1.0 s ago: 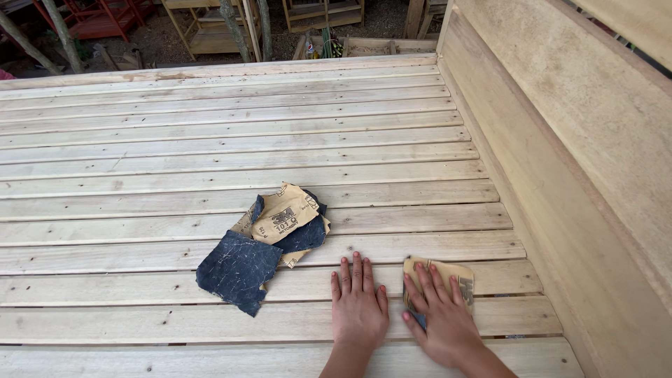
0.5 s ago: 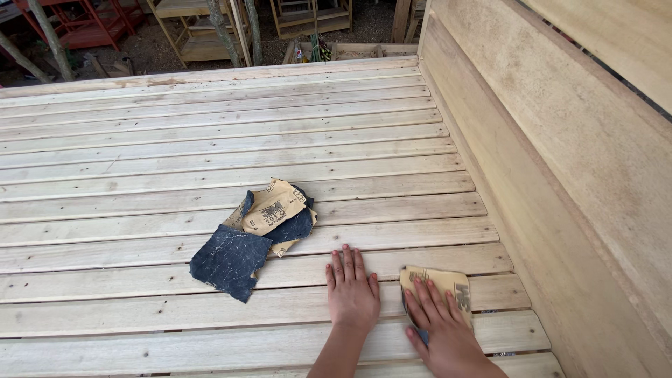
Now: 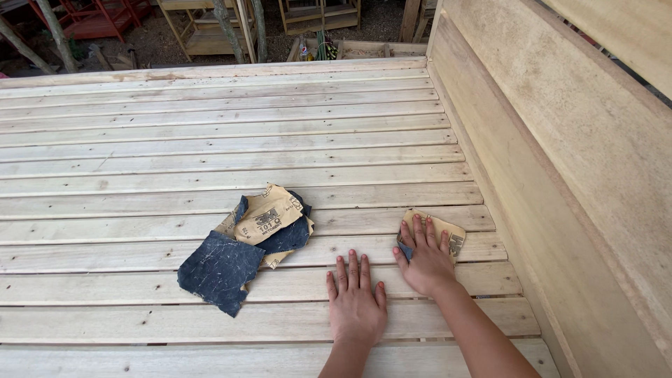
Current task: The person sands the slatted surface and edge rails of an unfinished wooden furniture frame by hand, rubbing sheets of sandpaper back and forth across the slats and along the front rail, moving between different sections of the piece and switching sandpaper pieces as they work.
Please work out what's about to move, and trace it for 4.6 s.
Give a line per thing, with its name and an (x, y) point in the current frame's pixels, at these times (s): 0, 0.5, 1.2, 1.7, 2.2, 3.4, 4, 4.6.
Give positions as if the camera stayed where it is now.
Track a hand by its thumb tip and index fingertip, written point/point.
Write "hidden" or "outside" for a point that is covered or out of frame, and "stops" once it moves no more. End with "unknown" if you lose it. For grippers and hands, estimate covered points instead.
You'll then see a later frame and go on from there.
folded tan sandpaper sheet: (432, 236) (456, 303) (472, 315) (482, 293) (465, 232) (492, 328) (483, 283) (461, 221)
left hand: (380, 283)/(361, 255) (383, 284)/(363, 256) (396, 271)/(376, 242) (401, 278)/(381, 248) (408, 296)/(389, 266) (417, 280)/(399, 251) stops
right hand: (396, 252)/(404, 226) (417, 327)/(424, 287) (441, 340)/(440, 303) (460, 322)/(459, 286) (443, 246)/(437, 224) (477, 361)/(483, 321) (472, 319)/(475, 281) (440, 238)/(443, 214)

